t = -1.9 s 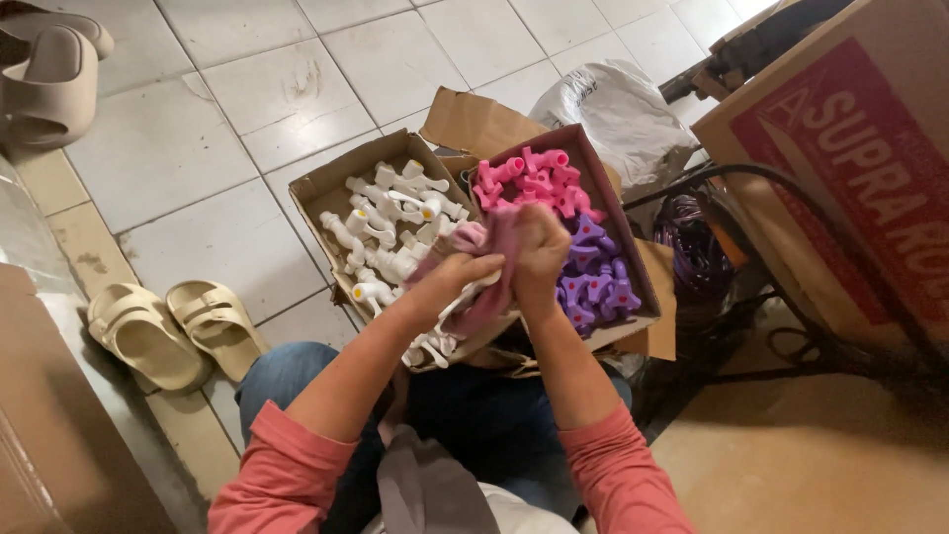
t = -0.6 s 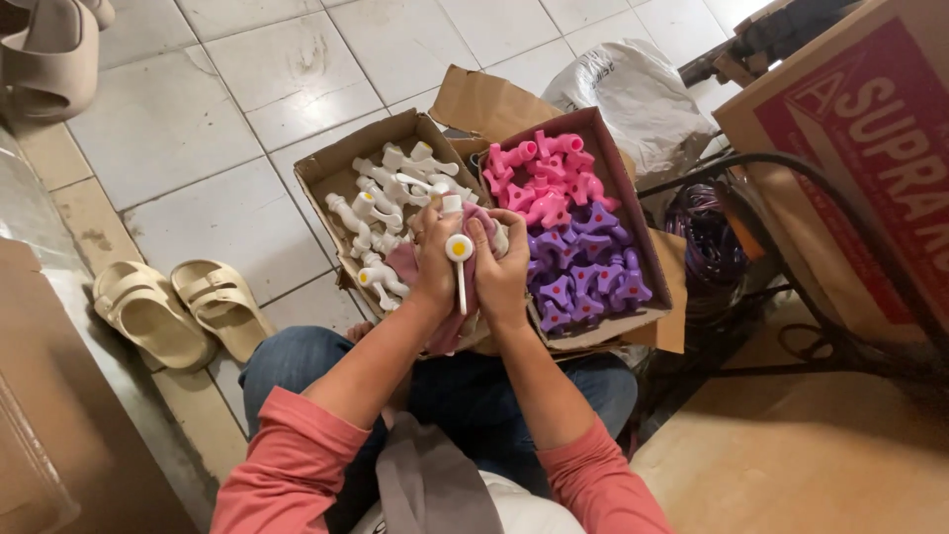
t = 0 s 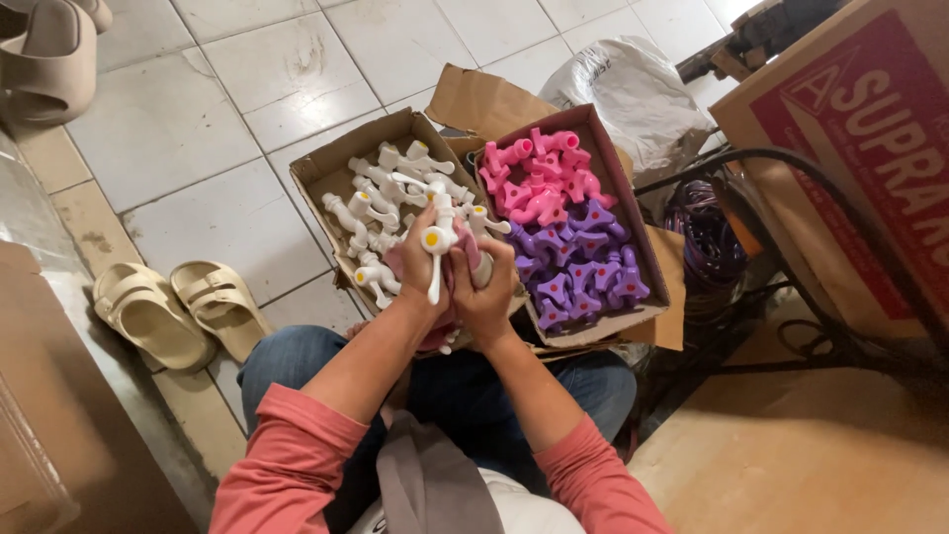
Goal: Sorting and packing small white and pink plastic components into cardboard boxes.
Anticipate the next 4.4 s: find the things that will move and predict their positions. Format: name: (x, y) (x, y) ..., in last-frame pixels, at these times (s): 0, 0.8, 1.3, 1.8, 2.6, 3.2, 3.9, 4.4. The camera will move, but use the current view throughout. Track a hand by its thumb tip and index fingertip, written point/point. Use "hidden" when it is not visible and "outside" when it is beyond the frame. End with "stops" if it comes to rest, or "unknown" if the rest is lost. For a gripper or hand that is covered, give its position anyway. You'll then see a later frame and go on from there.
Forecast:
pink cleaning cloth: (469, 260) (469, 305) (450, 288) (480, 227) (496, 264) (477, 268) (470, 244) (494, 271)
white plastic faucet with yellow dot: (437, 233) (429, 204) (466, 198) (450, 195) (435, 221) (449, 246) (392, 200) (338, 182)
left hand: (436, 203)/(457, 211) (396, 189)/(420, 194) (382, 188)/(475, 177) (386, 186)/(466, 154) (409, 180)/(448, 193) (431, 188)/(476, 217) (401, 155)/(413, 163) (320, 157)/(324, 158)
right hand: (451, 250)/(474, 243) (459, 321)/(475, 306) (453, 271)/(449, 244) (459, 252)/(446, 221) (531, 250)/(534, 229) (455, 266)/(495, 255) (508, 213)/(493, 201) (565, 241)/(549, 234)

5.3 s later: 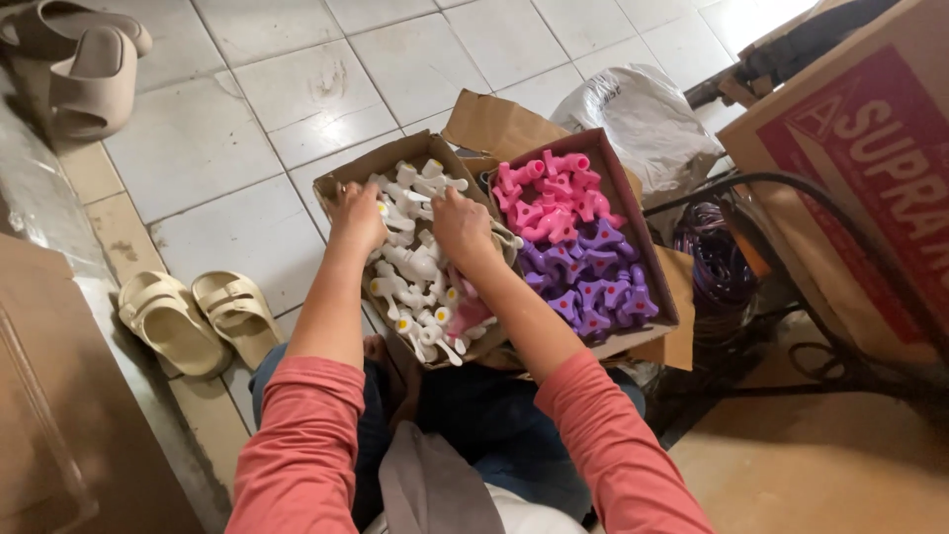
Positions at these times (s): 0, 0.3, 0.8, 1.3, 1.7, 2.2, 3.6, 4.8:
pink cleaning cloth: (472, 304) (474, 298) (471, 289) (467, 268) (507, 232) (507, 271) (492, 259) (500, 266)
white plastic faucet with yellow dot: (366, 200) (348, 177) (347, 193) (346, 212) stops
white plastic faucet with yellow dot: hidden hidden hidden (426, 174) (473, 208) (448, 201) (458, 202) (475, 251)
left hand: (380, 221)/(378, 206) (367, 197)/(366, 190) (369, 211)/(356, 198) (393, 166)/(416, 169) (452, 191)/(460, 198) (439, 195)/(457, 203) (407, 185)/(455, 187) (487, 234)/(498, 207)
right hand: (443, 217)/(439, 210) (447, 214)/(444, 206) (432, 213)/(436, 208) (466, 207)/(470, 197) (522, 197)/(517, 172) (561, 203)/(549, 190) (500, 277)/(498, 259) (515, 249)/(510, 244)

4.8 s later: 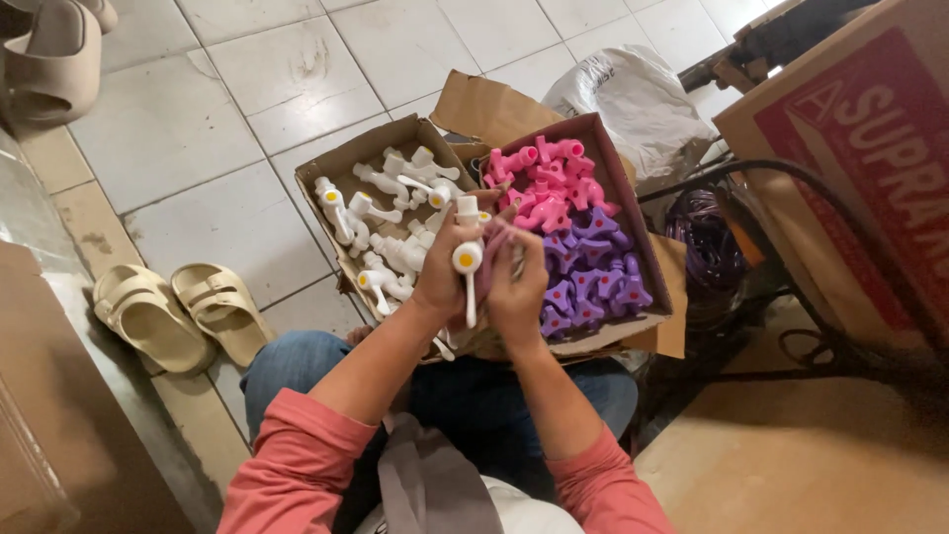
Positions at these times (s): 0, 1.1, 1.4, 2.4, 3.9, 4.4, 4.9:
pink cleaning cloth: (495, 260) (495, 284) (516, 253) (476, 298) (484, 274) (466, 272) (447, 261)
white plastic faucet with yellow dot: (469, 245) (476, 286) (493, 293) (470, 257) (445, 205) (486, 193) (367, 198)
left hand: (481, 227)/(493, 198) (471, 218)/(505, 227) (471, 225)/(510, 221) (440, 227)/(479, 238) (422, 204)/(406, 199) (305, 170)/(253, 158) (272, 181)/(241, 165)
right hand: (510, 242)/(505, 237) (501, 224)/(497, 219) (529, 229)/(526, 218) (478, 300)/(468, 288) (503, 265)/(493, 235) (490, 229)/(499, 208) (384, 220)/(398, 198)

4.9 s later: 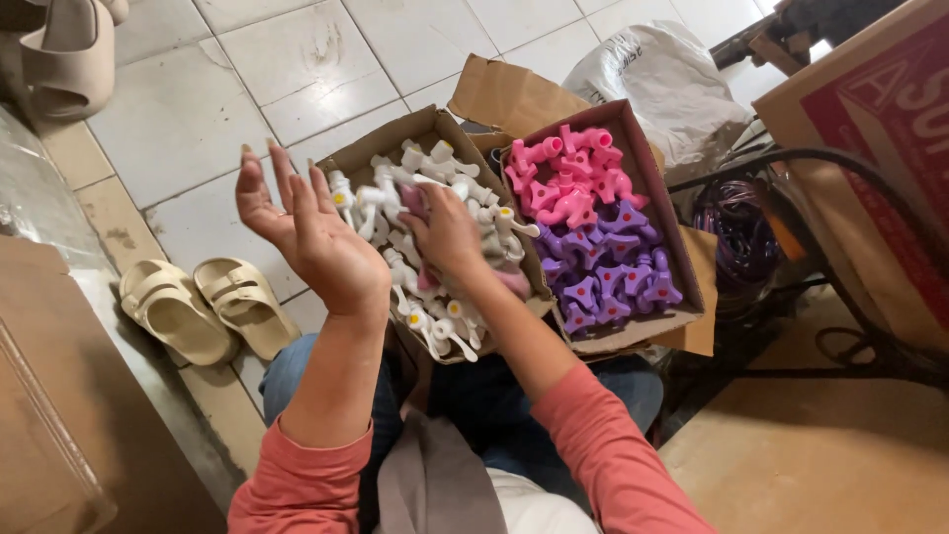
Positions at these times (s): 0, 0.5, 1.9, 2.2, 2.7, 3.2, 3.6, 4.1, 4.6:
pink cleaning cloth: (467, 255) (476, 243) (519, 262) (503, 237) (500, 258) (550, 239) (495, 228) (507, 245) (512, 224)
white plastic faucet with yellow dot: (385, 193) (392, 212) stops
white plastic faucet with yellow dot: hidden (448, 155) (467, 186) (475, 188) (479, 193) (452, 174) (474, 183) (471, 193) (516, 264)
left hand: (290, 186)/(257, 170) (328, 183)/(294, 165) (465, 187)/(468, 174) (479, 213)/(480, 195) (468, 201)/(474, 198) (437, 180)/(437, 170) (478, 200)/(472, 180) (448, 196)/(467, 186) (501, 234)/(509, 273)
right hand: (403, 214)/(417, 191) (453, 161)/(457, 158) (560, 203)/(557, 177) (510, 189)/(500, 173) (501, 238)/(508, 226) (598, 233)/(620, 211) (491, 232)/(507, 202) (513, 240)/(530, 235) (566, 205)/(560, 212)

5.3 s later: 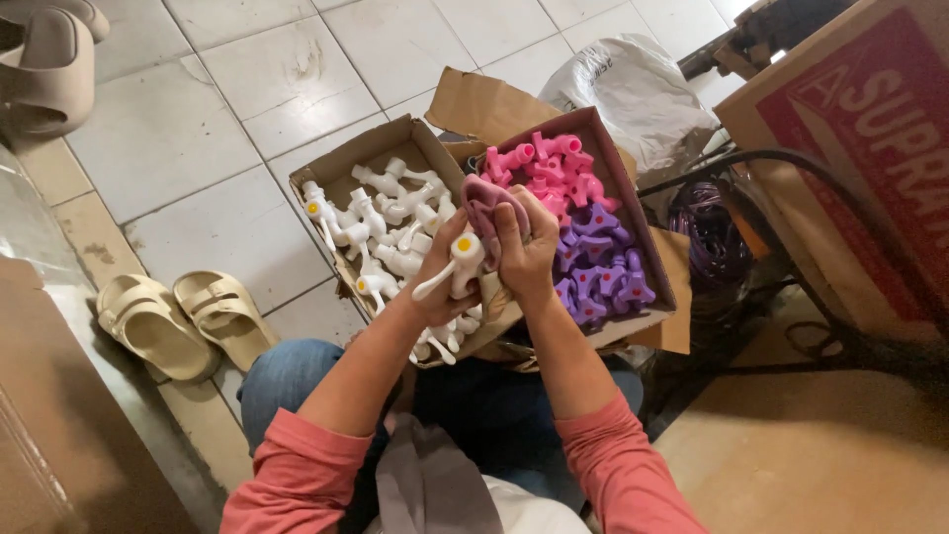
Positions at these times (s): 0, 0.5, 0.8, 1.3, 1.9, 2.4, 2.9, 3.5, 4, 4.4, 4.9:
pink cleaning cloth: (492, 215) (505, 245) (486, 232) (506, 232) (514, 208) (507, 251) (486, 281) (457, 243) (479, 246) (497, 236) (508, 272)
white plastic faucet with yellow dot: (466, 257) (466, 228) (448, 225) (458, 226) (497, 261) (494, 240) (488, 233) (428, 213) (450, 203) (431, 197) (437, 200)
left hand: (461, 211)/(491, 247) (434, 205)/(464, 192) (441, 228)/(450, 189) (417, 212)/(463, 190) (481, 238)/(500, 217) (487, 249)/(471, 174) (452, 207)/(492, 199) (416, 215)/(448, 214) (420, 195)/(464, 207) (407, 195)/(437, 190) (409, 201)/(428, 197)
right hand: (498, 203)/(492, 226) (539, 223)/(517, 207) (459, 238)/(474, 222) (497, 227)/(517, 204) (510, 225)/(508, 211) (523, 251)/(518, 261) (495, 275)/(495, 278) (436, 265)/(433, 248) (482, 266)/(478, 255) (506, 240)/(503, 217) (525, 265)/(526, 250)

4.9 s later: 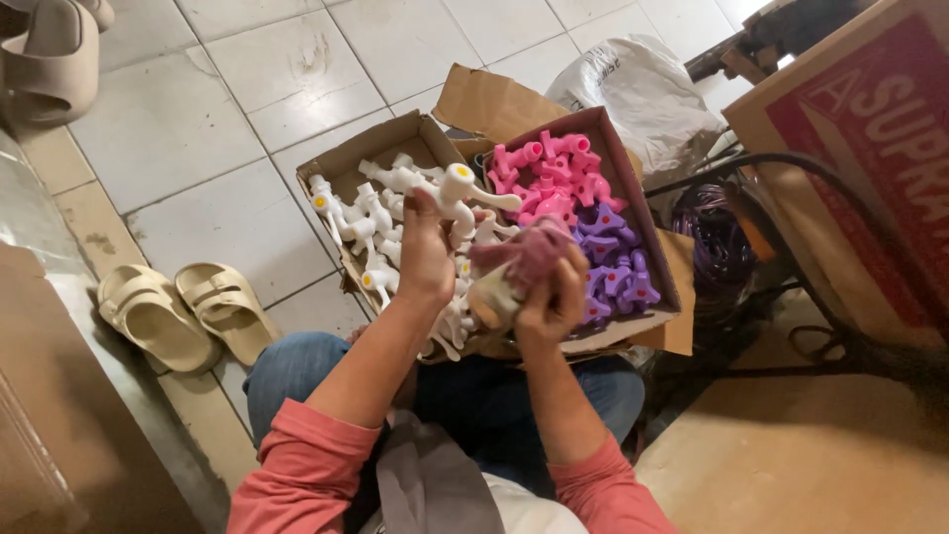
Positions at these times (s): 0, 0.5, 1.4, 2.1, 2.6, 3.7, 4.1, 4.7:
pink cleaning cloth: (516, 267) (501, 235) (541, 253) (532, 286) (533, 253) (521, 260) (444, 227) (449, 221)
white plastic faucet with yellow dot: (445, 193) (449, 200) (384, 176) (385, 170) hidden (393, 170) stops
white plastic faucet with yellow dot: hidden hidden hidden hidden hidden (439, 196) (424, 204) (431, 222)
left hand: (417, 193)/(435, 190) (448, 209)/(454, 206) (398, 157)/(380, 173) (425, 202)/(426, 183) (421, 182)/(403, 155) (426, 162)/(463, 158) (392, 179)/(446, 171) (418, 179)/(459, 181)
right hand: (534, 260)/(535, 246) (503, 238)/(519, 205) (604, 236)/(591, 223) (534, 251)/(539, 239) (467, 219)/(468, 206) (530, 227)/(529, 211) (446, 234)/(441, 208) (452, 242)/(454, 205)

